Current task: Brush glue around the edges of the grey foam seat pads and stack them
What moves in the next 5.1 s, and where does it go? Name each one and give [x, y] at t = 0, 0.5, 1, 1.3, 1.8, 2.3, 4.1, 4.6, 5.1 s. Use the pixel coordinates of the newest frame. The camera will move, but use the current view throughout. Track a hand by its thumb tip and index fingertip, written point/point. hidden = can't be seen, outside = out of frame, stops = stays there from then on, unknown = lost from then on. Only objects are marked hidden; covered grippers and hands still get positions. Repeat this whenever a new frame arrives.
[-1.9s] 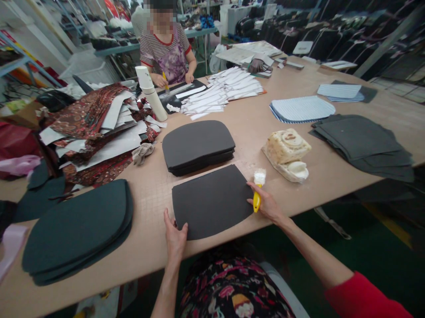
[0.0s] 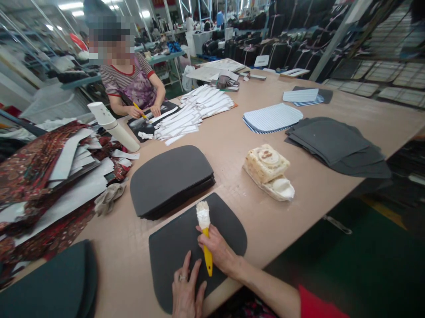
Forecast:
yellow-handled glue brush: [206, 236] [229, 208] [224, 206] [223, 209] [221, 211] [221, 213] [95, 312] outside [133, 250]
dark green fabric panel: [45, 287] [45, 287] [45, 287] [45, 287] [45, 287] [45, 287] outside outside outside
left hand: [199, 279]/[201, 261] [197, 280]/[199, 265] [200, 281]/[201, 265] [199, 288]/[201, 265] [195, 241]/[183, 225] [175, 247]/[160, 234] outside unknown
right hand: [202, 244]/[199, 247] [223, 212]/[219, 213] [218, 213]/[214, 210] [215, 219]/[215, 216] [213, 226]/[216, 221] [213, 223]/[216, 221] outside/[76, 317] outside [104, 290]/[117, 268]

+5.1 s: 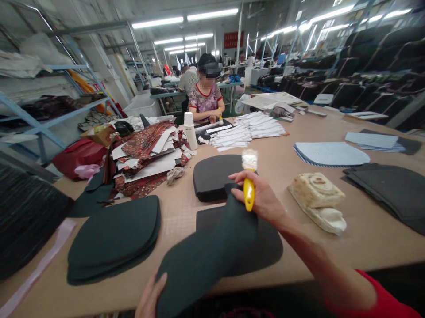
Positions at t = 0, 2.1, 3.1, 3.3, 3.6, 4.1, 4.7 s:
yellow-handled glue brush: [249, 179] [202, 175] [211, 145] [203, 147] [212, 144] [241, 143] [254, 148]
dark green fabric panel: [209, 252] [233, 236] stops
left hand: [168, 285]/[162, 270] [224, 192]/[227, 182] [223, 187]/[225, 183] [225, 187]/[226, 183] [221, 188]/[225, 182] [218, 189]/[225, 181] [215, 189]/[225, 180]
right hand: [232, 192]/[236, 187] [197, 177]/[196, 179] [204, 146]/[206, 148] [200, 149]/[200, 150] [210, 147]/[209, 148] [238, 143]/[237, 145] [248, 146]/[249, 148]

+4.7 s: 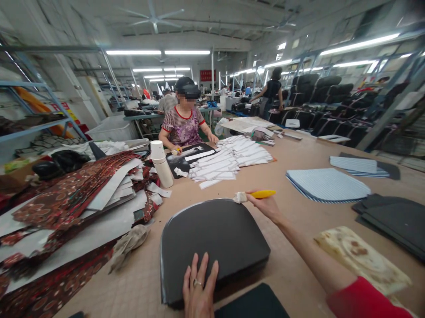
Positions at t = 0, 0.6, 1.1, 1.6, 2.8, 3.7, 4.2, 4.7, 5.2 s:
yellow-handled glue brush: [254, 195] [299, 256] [254, 298] [199, 308] [342, 258] [173, 207] [208, 184] [231, 189] [247, 188]
left hand: [200, 286]/[217, 263] [201, 283]/[217, 263] [153, 278]/[164, 253] [155, 286]/[166, 257] [193, 287]/[206, 255] [243, 289]/[240, 266] [241, 280]/[239, 262] [237, 275]/[236, 258] [237, 273]/[238, 260]
right hand: [246, 194]/[246, 194] [285, 248]/[282, 248] [232, 292]/[231, 281] [184, 305]/[186, 304] [320, 248]/[325, 256] [163, 212]/[168, 214] [201, 185]/[205, 189] [225, 189]/[225, 189] [240, 189]/[239, 189]

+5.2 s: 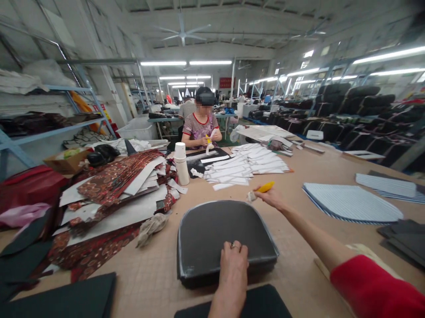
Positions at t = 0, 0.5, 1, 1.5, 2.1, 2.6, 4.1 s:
yellow-handled glue brush: [260, 191] [255, 191] [320, 208] [398, 249] outside outside outside
grey foam seat pad: [226, 235] [226, 235] [226, 235] [226, 235] [226, 233] [140, 178] outside
left hand: [245, 263]/[246, 254] [244, 264]/[245, 252] [245, 260]/[248, 250] [246, 259]/[251, 253] [242, 267]/[252, 259] [130, 173]/[116, 167] outside
right hand: [253, 192]/[252, 192] [251, 194]/[250, 194] [304, 202]/[299, 201] [372, 239]/[353, 232] outside/[418, 267] outside/[423, 298] outside

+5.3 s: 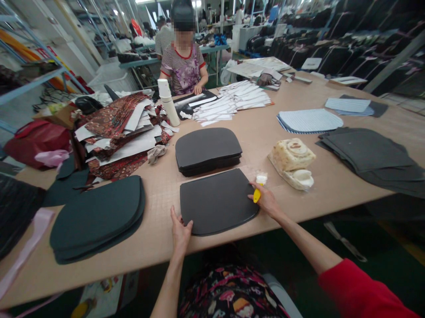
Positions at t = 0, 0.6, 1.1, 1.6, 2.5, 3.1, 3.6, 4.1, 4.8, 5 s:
yellow-handled glue brush: [258, 188] [259, 188] [258, 188] [256, 186] [255, 186] [248, 197] [250, 198] [254, 204] [247, 191] [251, 191]
left hand: [193, 219]/[173, 207] [193, 219]/[172, 205] [193, 219]/[174, 204] [192, 218]/[189, 207] [190, 216]/[187, 206] [191, 221]/[189, 208] [188, 224]/[188, 210] [188, 221]/[189, 216] [227, 195]/[231, 183] [228, 195]/[232, 182]
right hand: [250, 195]/[250, 184] [251, 195]/[250, 183] [250, 196]/[249, 184] [252, 195]/[247, 183] [254, 194]/[245, 183] [244, 202]/[241, 197] [244, 203]/[241, 199] [247, 206]/[243, 201] [240, 194]/[237, 192] [242, 192]/[241, 192]

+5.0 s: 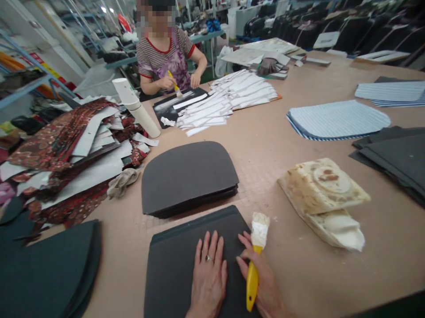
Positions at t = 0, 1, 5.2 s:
yellow-handled glue brush: [256, 259] [254, 242] hidden
left hand: [219, 260]/[224, 239] [193, 277]/[175, 250] [148, 272]/[139, 259]

